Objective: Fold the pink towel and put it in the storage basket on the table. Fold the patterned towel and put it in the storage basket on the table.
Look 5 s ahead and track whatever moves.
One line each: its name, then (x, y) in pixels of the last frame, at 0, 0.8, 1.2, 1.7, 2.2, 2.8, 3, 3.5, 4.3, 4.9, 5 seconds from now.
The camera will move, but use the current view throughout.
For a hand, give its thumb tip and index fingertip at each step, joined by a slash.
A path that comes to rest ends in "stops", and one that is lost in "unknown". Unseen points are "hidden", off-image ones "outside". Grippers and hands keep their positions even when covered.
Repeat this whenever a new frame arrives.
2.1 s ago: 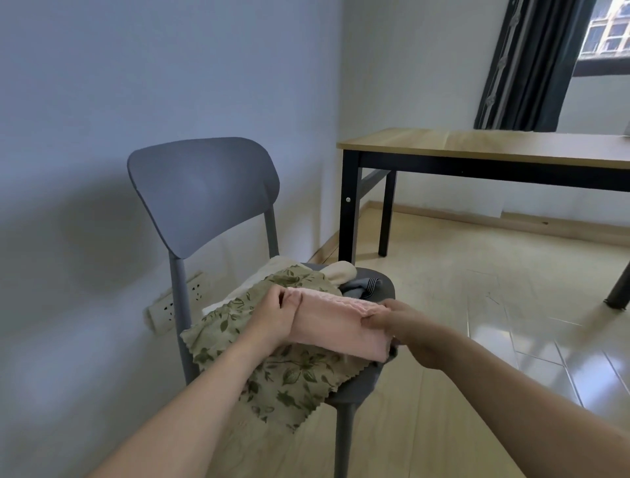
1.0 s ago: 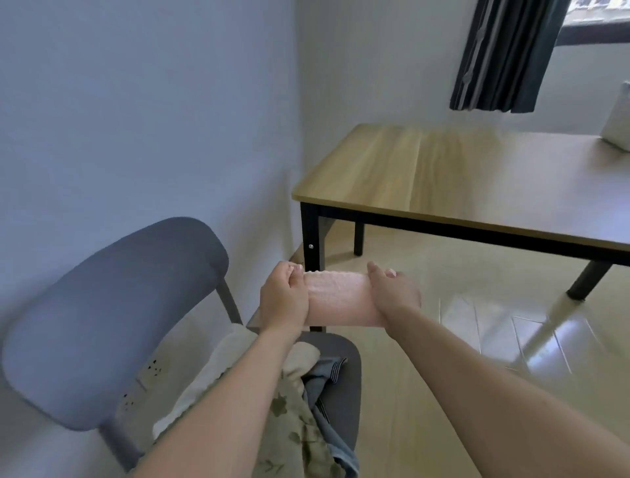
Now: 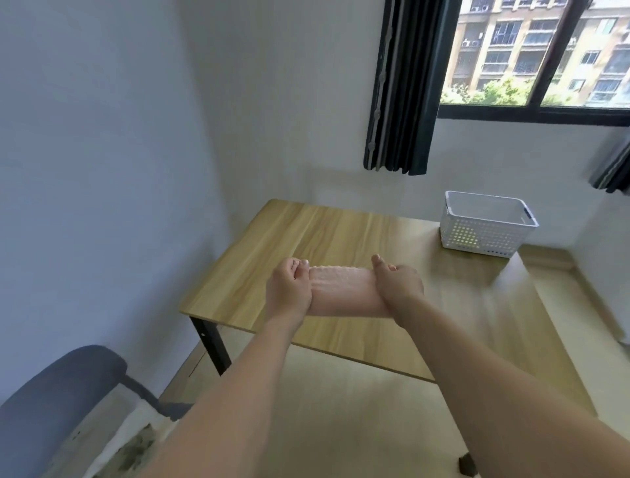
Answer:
pink towel: (345, 292) (523, 231) (573, 212) (587, 185) (494, 189) (456, 218) (454, 219) (464, 212) (503, 209) (555, 204) (555, 204)
left hand: (301, 260)/(304, 280) (492, 213)/(490, 226) (531, 209)/(534, 211) (555, 197)/(573, 191) (486, 193)/(483, 195) (453, 225)/(443, 228) (457, 228)/(447, 228) (468, 214)/(459, 217) (510, 197)/(494, 189) (488, 226)/(468, 212) (482, 228)/(460, 215)
right hand: (378, 253)/(382, 270) (532, 199)/(522, 217) (589, 204)/(590, 198) (584, 181)/(571, 180) (491, 187)/(478, 190) (458, 218)/(448, 219) (458, 220)/(445, 218) (474, 212)/(458, 210) (537, 196)/(520, 186) (535, 225)/(514, 210) (532, 229)/(511, 212)

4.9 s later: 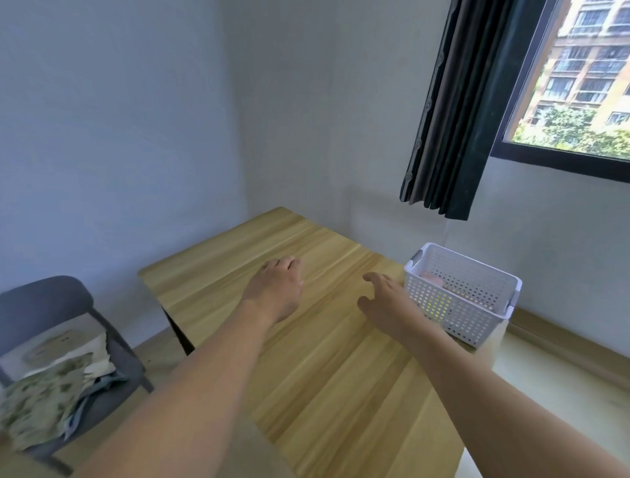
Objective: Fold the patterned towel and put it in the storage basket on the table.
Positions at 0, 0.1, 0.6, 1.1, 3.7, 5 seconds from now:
green floral patterned towel: (41, 399) (41, 399) (41, 399) (41, 399) (49, 404) (117, 388)
left hand: (301, 278)/(298, 258) (279, 277)/(276, 257) (141, 279)/(148, 259) (26, 270)/(41, 256) outside (49, 382)/(42, 387)
right hand: (362, 296)/(364, 272) (346, 298)/(350, 272) (186, 300)/(207, 270) (61, 283)/(88, 259) (20, 384)/(27, 375) (103, 396)/(105, 395)

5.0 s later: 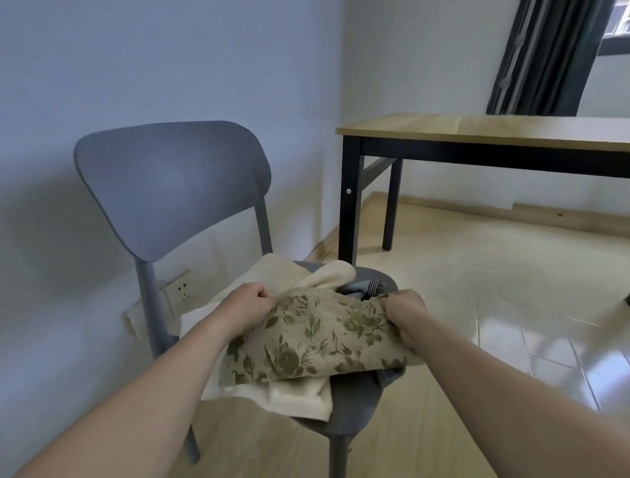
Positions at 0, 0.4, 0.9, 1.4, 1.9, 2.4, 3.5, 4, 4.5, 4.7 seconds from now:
green floral patterned towel: (317, 337) (311, 341) (323, 332) outside outside outside outside outside outside outside
left hand: (275, 297)/(268, 306) (279, 307)/(279, 307) (263, 290)/(265, 300) (280, 352)/(268, 374) (277, 397)/(287, 403) outside/(329, 435) (326, 421)/(325, 406) (361, 464)/(357, 458) (326, 398)/(308, 405) (325, 398)/(300, 439)
right hand: (385, 304)/(380, 306) (379, 309)/(376, 311) (402, 277)/(393, 280) (516, 329)/(514, 302) (522, 345)/(503, 342) (473, 377)/(460, 376) (390, 428)/(351, 432) (389, 400)/(377, 413) (411, 386)/(400, 395) (394, 413)/(387, 420)

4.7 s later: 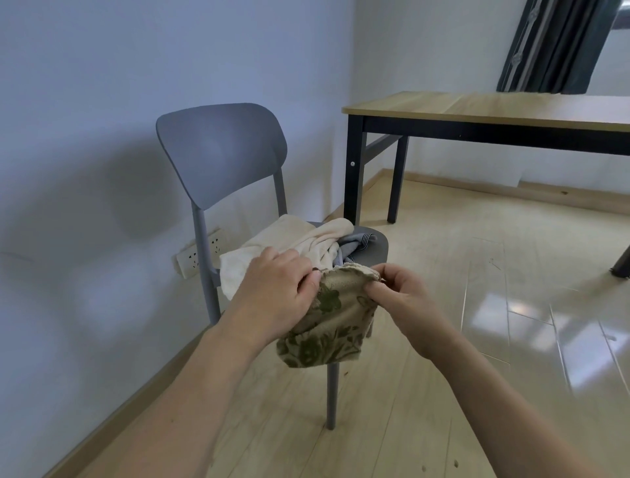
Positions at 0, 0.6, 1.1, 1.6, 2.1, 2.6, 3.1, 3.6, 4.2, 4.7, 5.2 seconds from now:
green floral patterned towel: (331, 317) (322, 325) (338, 318) (344, 346) (352, 316) (352, 303) (352, 303) (359, 303) (348, 302) (353, 282) (353, 294)
left hand: (319, 267)/(305, 287) (324, 279)/(309, 281) (320, 299)/(324, 294) (333, 317)/(339, 308) (295, 290)/(312, 276) (306, 271)/(293, 255) (298, 262)/(293, 265) (319, 272)/(329, 278) (316, 266)/(326, 255) (310, 296)/(316, 267) (306, 301)/(312, 291)
right hand: (359, 283)/(354, 284) (343, 301)/(345, 291) (356, 307)/(348, 289) (348, 295)/(343, 300) (379, 255)/(369, 266) (386, 249)/(378, 256) (381, 253)/(377, 260) (381, 257)/(373, 255) (361, 286)/(350, 280) (375, 281)/(378, 280) (379, 269)/(378, 285)

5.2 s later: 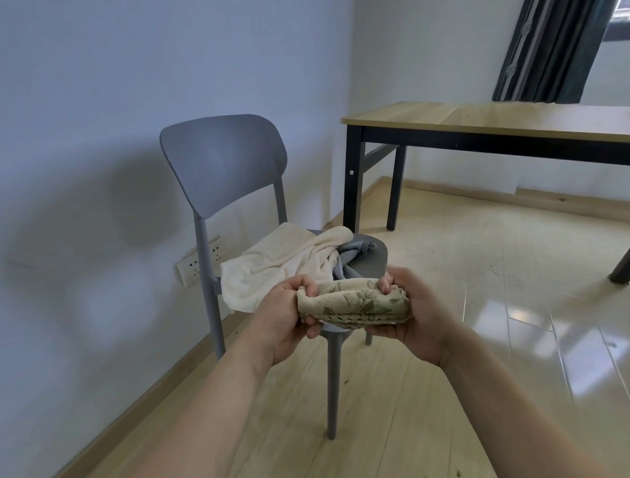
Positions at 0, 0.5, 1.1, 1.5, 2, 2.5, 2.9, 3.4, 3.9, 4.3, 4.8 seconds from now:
green floral patterned towel: (352, 303) (347, 302) (367, 205) outside outside outside outside outside outside outside outside
left hand: (307, 310)/(313, 299) (326, 291)/(317, 292) (338, 192)/(336, 201) outside outside outside outside outside outside outside outside
right hand: (378, 277)/(378, 293) (364, 297)/(356, 290) (384, 208)/(386, 212) outside outside outside outside outside outside outside outside

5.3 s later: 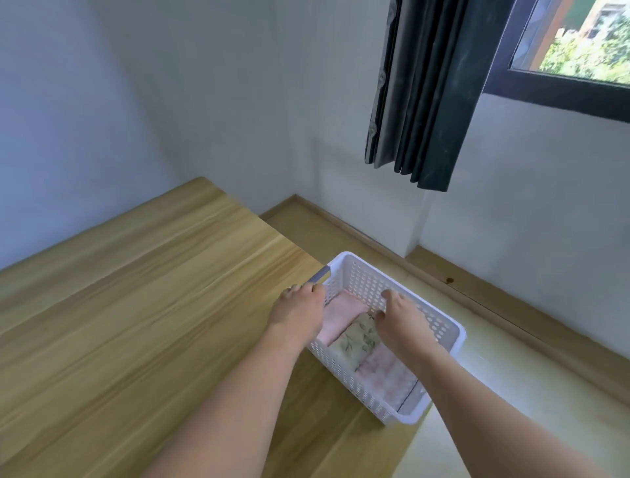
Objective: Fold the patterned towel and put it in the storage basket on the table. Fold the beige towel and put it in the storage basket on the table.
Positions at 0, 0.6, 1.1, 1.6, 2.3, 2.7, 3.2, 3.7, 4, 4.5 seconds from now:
left hand: (314, 300)/(318, 292) outside/(17, 348) outside outside outside outside outside outside outside outside
right hand: (386, 311)/(383, 301) (61, 445)/(98, 380) outside outside outside outside outside outside outside outside

